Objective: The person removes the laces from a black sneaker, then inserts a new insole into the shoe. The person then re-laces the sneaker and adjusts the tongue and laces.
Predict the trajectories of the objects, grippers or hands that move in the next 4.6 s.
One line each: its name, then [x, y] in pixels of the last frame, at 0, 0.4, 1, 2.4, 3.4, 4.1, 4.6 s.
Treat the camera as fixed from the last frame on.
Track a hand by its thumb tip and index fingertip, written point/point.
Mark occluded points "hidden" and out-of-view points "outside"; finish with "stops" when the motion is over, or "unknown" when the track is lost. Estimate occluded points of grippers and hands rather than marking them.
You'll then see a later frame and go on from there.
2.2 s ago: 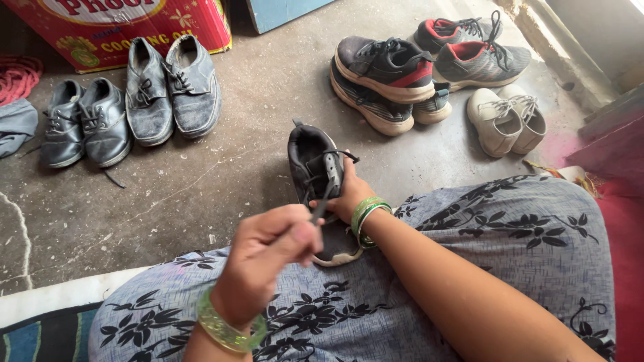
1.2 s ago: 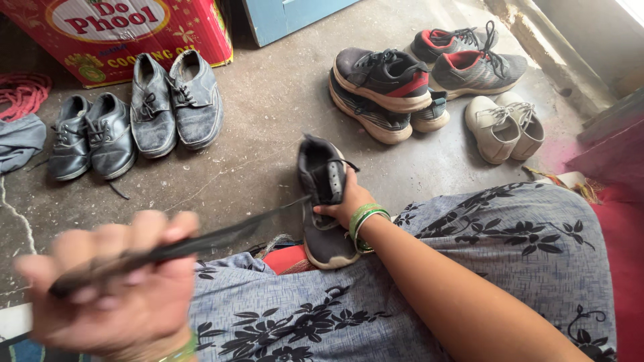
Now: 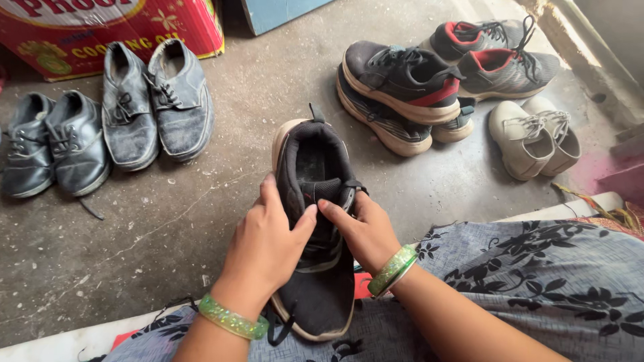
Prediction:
black sneaker with cream sole: [313, 223] [291, 225] [292, 222] [293, 224] [286, 220] [296, 222] [254, 212]
black shoelace: [314, 243] [293, 233] [306, 230] [297, 231] [293, 225] [299, 228] [295, 209]
left hand: [311, 207]/[265, 174] [255, 204]/[255, 183] [275, 191]/[257, 172] [279, 184]/[268, 171] [259, 175]/[254, 169] [284, 187]/[268, 165] [225, 173]/[221, 169]
right hand: [326, 206]/[328, 205] [334, 224]/[325, 222] [327, 208]/[339, 202] [307, 228]/[309, 222] [309, 225]/[310, 231] [300, 229]/[314, 233] [345, 204]/[330, 219]

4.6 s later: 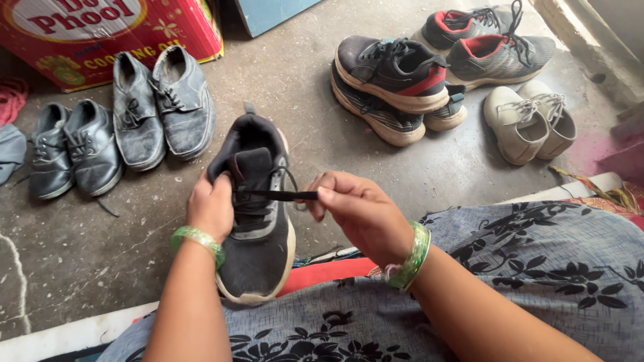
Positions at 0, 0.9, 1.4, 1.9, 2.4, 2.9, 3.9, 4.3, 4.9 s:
black sneaker with cream sole: [253, 206] [258, 210] [268, 212] [292, 210] [241, 209] [240, 201] [300, 172] [294, 170] [295, 173]
black shoelace: [282, 196] [290, 203] [290, 212] [295, 225] [276, 200] [298, 192] [304, 171] [310, 167] [300, 173]
left hand: [224, 170]/[221, 167] [228, 176]/[221, 176] [244, 175]/[233, 179] [280, 177]/[266, 179] [208, 180]/[197, 183] [203, 176]/[193, 185] [279, 185]/[273, 173] [287, 193]/[284, 178] [278, 196]/[275, 173]
right hand: [328, 190]/[315, 205] [330, 197]/[346, 214] [306, 217]/[308, 191] [299, 223]/[309, 217] [309, 203]/[318, 200] [352, 164]/[364, 150] [302, 209]/[324, 162] [303, 212]/[320, 167] [309, 205]/[323, 168]

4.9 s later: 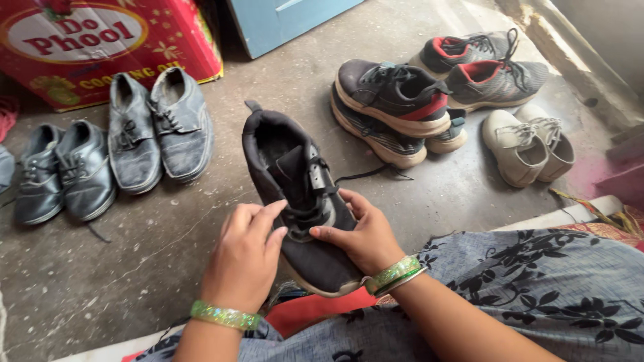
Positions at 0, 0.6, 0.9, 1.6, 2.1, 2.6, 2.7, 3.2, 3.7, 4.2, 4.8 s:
black sneaker with cream sole: [299, 199] [303, 195] [303, 198] [299, 209] [302, 211] [308, 209] [302, 209] [298, 201] [290, 202] [292, 207] [287, 204]
black shoelace: [307, 203] [313, 204] [313, 209] [310, 208] [311, 212] [290, 231] [296, 216] [302, 207] [298, 206] [317, 215] [319, 211]
left hand: [284, 227]/[281, 202] [293, 224]/[290, 214] [293, 225]/[288, 221] [301, 225]/[293, 210] [306, 224]/[303, 224] [200, 203]/[208, 199] [226, 203]/[229, 201] [277, 224]/[269, 219] [286, 218]/[278, 218] [311, 232]/[302, 245] [325, 236]/[316, 235]
right hand: [314, 233]/[327, 194] [306, 244]/[325, 192] [306, 247]/[324, 190] [310, 230]/[322, 200] [316, 236]/[331, 203] [320, 221]/[323, 207] [317, 224]/[320, 203] [314, 221]/[317, 198] [301, 249]/[325, 195] [310, 253]/[326, 194] [320, 238]/[328, 177]

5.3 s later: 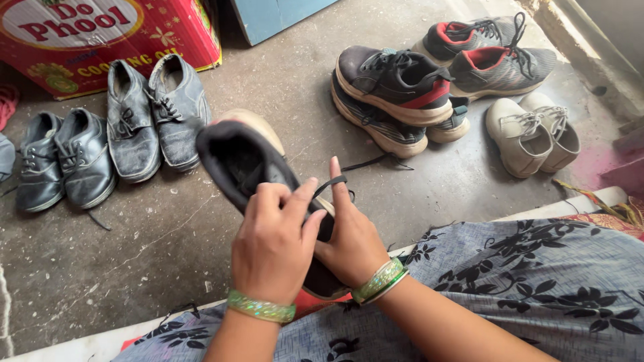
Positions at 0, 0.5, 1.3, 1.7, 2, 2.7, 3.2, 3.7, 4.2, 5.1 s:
black sneaker with cream sole: [276, 199] [303, 203] [298, 195] [289, 202] [288, 219] [286, 222] [287, 203] [294, 203] [312, 202] [325, 203]
black shoelace: [322, 188] [229, 196] [248, 216] [231, 220] [217, 228] [218, 235] [234, 240] [259, 226] [275, 260] hidden
left hand: [322, 216]/[311, 186] [79, 185]/[98, 198] [328, 200]/[297, 204] [297, 204]/[290, 207] [300, 207]/[297, 218] [325, 217]/[304, 238] [319, 221]/[316, 245] [330, 215]/[333, 244] [323, 238]/[311, 281] outside
right hand: [309, 237]/[345, 157] [306, 233]/[350, 171] [321, 224]/[330, 178] [312, 231]/[295, 191] [307, 255]/[295, 190] [303, 237]/[284, 194] [313, 233]/[296, 184] [324, 224]/[310, 177] [338, 216]/[332, 163] [350, 223]/[356, 177]

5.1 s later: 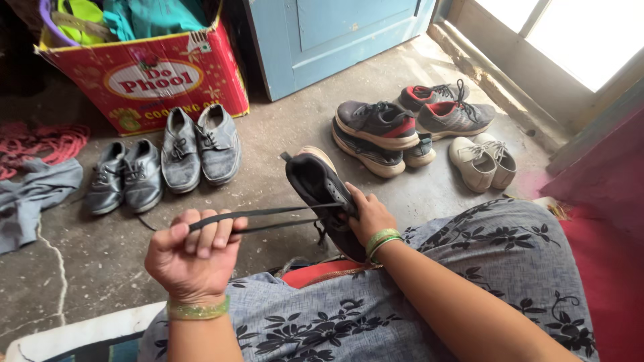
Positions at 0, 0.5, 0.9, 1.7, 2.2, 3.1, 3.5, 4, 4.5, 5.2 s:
black sneaker with cream sole: [327, 203] [320, 204] [313, 210] [334, 213] [306, 213] [300, 225] [294, 228] [296, 220] [312, 235] [338, 243]
black shoelace: [267, 212] [311, 244] [320, 229] [244, 261] [244, 261] [244, 261] [244, 261] [246, 238] [257, 234] [261, 230]
left hand: [185, 221]/[189, 248] [293, 226]/[286, 220] [329, 228]/[320, 227] [183, 221]/[185, 222] [309, 235]/[302, 214] [270, 221]/[251, 198] [299, 239]/[291, 228] [286, 231]/[280, 220] [303, 242]/[296, 225] [303, 244]/[302, 236]
right hand: [346, 218]/[350, 184] [341, 221]/[343, 191] [342, 231]/[338, 200] [346, 225]/[357, 203] [327, 221]/[332, 197] [317, 233]/[324, 213] [312, 249]/[319, 210] [312, 239]/[312, 195] [316, 250]/[313, 244] [323, 249]/[333, 245]

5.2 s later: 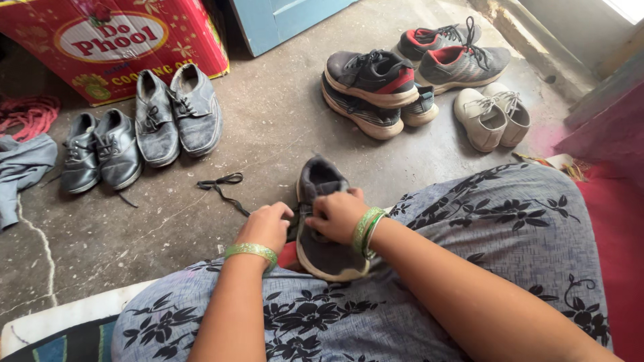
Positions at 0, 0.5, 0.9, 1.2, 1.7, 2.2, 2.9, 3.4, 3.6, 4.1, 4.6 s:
black sneaker with cream sole: [326, 217] [317, 218] [304, 204] [297, 196] [298, 200] [297, 203] [270, 192] [298, 190] [292, 190] [252, 194] [263, 193]
black shoelace: [241, 207] [246, 214] [294, 185] [294, 175] [291, 170] [294, 183] [313, 172] [289, 180] [287, 175] [319, 121] [327, 146]
left hand: [289, 220]/[287, 211] [312, 211]/[305, 182] [298, 195]/[297, 162] [288, 184]/[282, 152] [285, 186]/[281, 160] [286, 193]/[284, 162] [259, 185]/[247, 158] [289, 184]/[279, 153] [275, 184]/[268, 155] [234, 190]/[222, 169] [244, 188]/[234, 166]
right hand: [309, 226]/[321, 220] [307, 193]/[309, 197] [304, 183]/[316, 192] [306, 178]/[326, 185] [308, 165]/[315, 181] [300, 179]/[313, 199] [333, 144]/[346, 153] [301, 185]/[301, 183] [299, 179]/[298, 177] [384, 83]/[375, 92] [372, 111]/[384, 103]

